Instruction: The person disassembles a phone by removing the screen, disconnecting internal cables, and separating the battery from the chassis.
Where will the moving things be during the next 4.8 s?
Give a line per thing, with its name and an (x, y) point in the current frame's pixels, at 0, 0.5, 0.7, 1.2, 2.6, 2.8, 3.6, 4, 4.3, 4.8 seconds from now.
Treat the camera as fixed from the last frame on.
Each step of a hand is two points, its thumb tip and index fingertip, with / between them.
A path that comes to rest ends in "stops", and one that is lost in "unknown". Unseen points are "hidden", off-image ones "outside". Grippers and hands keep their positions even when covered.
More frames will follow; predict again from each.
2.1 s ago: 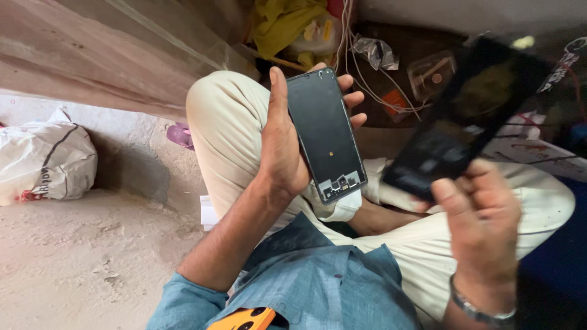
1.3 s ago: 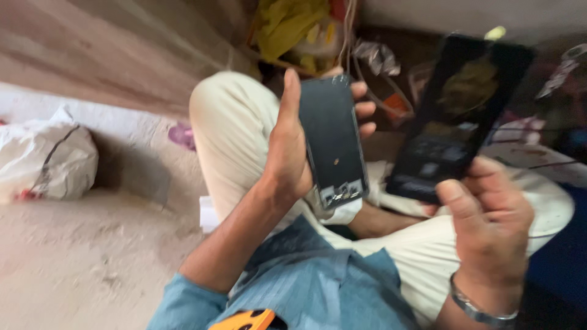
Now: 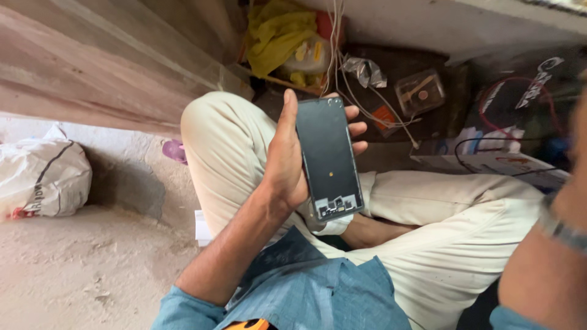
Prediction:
phone chassis with battery: (329, 159) (329, 158) (330, 158) (327, 160) (336, 147) (347, 159) (341, 159) stops
left hand: (283, 93)/(336, 97) (289, 96)/(337, 100) (292, 98)/(338, 100) (287, 98)/(331, 98) (312, 109)/(345, 119) (325, 112)/(359, 127) (297, 98)/(338, 88) (295, 102)/(334, 88) (300, 98)/(341, 92) (290, 98)/(344, 92)
right hand: (484, 62)/(490, 62) (327, 211)/(326, 196) (324, 209)/(324, 197) (340, 234)/(347, 230) unknown

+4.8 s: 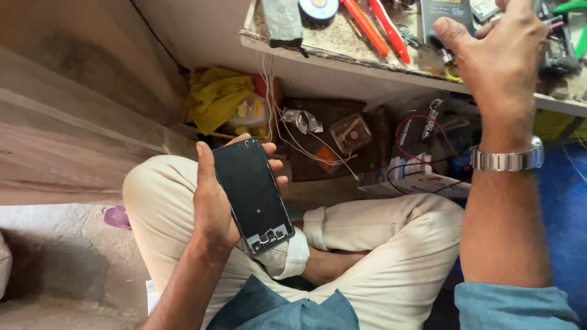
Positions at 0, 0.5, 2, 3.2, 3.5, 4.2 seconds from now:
phone chassis with battery: (253, 195) (251, 183) (245, 183) (250, 186) (252, 184) (255, 186)
black Crown LCD screen: (447, 16) hidden (282, 181) (287, 182) stops
left hand: (196, 146)/(249, 135) (190, 139)/(241, 126) (205, 144)/(244, 119) (216, 149)/(251, 125) (211, 145)/(246, 123) (218, 144)/(256, 124)
right hand: (448, 34)/(499, 9) (435, 81)/(446, 72) (297, 222)/(302, 207) (298, 219)/(302, 206) stops

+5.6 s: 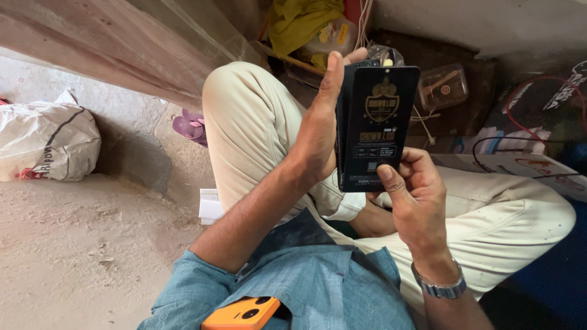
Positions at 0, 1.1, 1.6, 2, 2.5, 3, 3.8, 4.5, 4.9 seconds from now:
phone chassis with battery: (346, 126) (364, 134) (367, 134) (368, 149) (370, 166) (372, 182) (375, 172) (367, 158) (363, 151)
black Crown LCD screen: (379, 128) (368, 135) (367, 137) (365, 150) (365, 155) (372, 186) (374, 179) (361, 161) (361, 153)
left hand: (326, 60)/(368, 52) (383, 117)/(381, 56) (381, 117)/(389, 61) (376, 127)/(397, 77) (358, 112)/(366, 105) (364, 147)/(373, 142) (371, 161)/(377, 148) (338, 125)/(345, 115) (324, 129)/(325, 104)
right hand: (384, 168)/(385, 157) (379, 175)/(383, 159) (368, 176)/(393, 154) (385, 183)/(377, 167) (384, 187)/(378, 175) (406, 161)/(402, 144) (409, 164)/(409, 144) (402, 176)/(401, 145) (409, 183)/(404, 172)

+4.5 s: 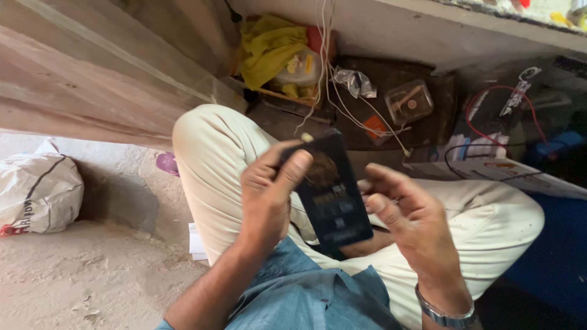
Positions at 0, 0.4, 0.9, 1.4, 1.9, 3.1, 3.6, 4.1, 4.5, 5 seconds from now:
phone chassis with battery: (339, 185) (335, 178) (343, 197) (340, 200) (339, 202) (341, 205) (340, 208) (336, 207) (335, 201) (334, 194)
black Crown LCD screen: (332, 191) (333, 181) (341, 200) (338, 206) (338, 208) (341, 213) (339, 216) (334, 213) (337, 213) (334, 201)
left hand: (306, 158)/(312, 147) (293, 164)/(292, 139) (295, 180)/(303, 173) (292, 189)/(298, 175) (293, 195)/(301, 185) (302, 209)/(304, 195) (300, 217)/(301, 202) (291, 199)/(299, 193) (292, 190)/(302, 191) (293, 181)/(302, 183)
right hand: (374, 199)/(371, 168) (383, 204)/(378, 192) (397, 209)/(391, 188) (401, 209)/(396, 192) (400, 212)/(398, 192) (400, 213)/(403, 192) (402, 222)/(407, 197) (395, 220)/(396, 199) (395, 212)/(390, 195) (383, 213)/(381, 179)

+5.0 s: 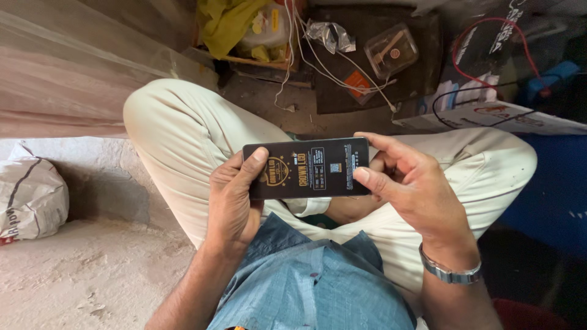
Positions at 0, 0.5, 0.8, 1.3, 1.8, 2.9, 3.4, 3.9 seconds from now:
phone chassis with battery: (302, 162) (301, 154) (338, 181) (335, 192) stops
left hand: (260, 153)/(270, 155) (263, 167)/(267, 157) (321, 238)/(335, 226) (304, 147)/(314, 133) (330, 153)/(336, 149) (330, 154)/(333, 149) (332, 154)/(334, 152) (331, 158)/(333, 154)
right hand: (359, 175)/(356, 139) (379, 162)/(380, 130) (375, 163)/(360, 138) (365, 176)/(357, 145) (362, 179)/(355, 146) (355, 184)/(353, 146) (355, 187)/(351, 150) (355, 189)/(350, 151)

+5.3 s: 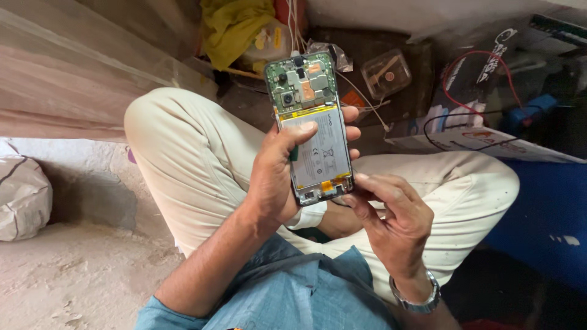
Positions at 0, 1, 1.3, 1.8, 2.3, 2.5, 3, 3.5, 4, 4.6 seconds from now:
phone chassis with battery: (310, 128) (320, 136) (322, 138) (324, 138) (328, 141) (329, 141) (331, 143) (317, 134) (326, 138) (332, 141)
left hand: (308, 125)/(335, 100) (325, 141)/(339, 115) (325, 138)/(339, 112) (327, 142)/(338, 114) (333, 149)/(345, 120) (334, 150)/(345, 120) (336, 150)/(347, 121) (318, 128)/(340, 111) (328, 123)/(353, 113) (338, 128)/(351, 113)
right hand: (350, 202)/(362, 179) (350, 201)/(351, 187) (350, 202)/(349, 185) (351, 197)/(352, 186) (350, 196)/(356, 176) (350, 194)/(350, 177) (353, 192)/(352, 181) (351, 194)/(352, 176) (354, 201)/(354, 186) (353, 202)/(352, 189)

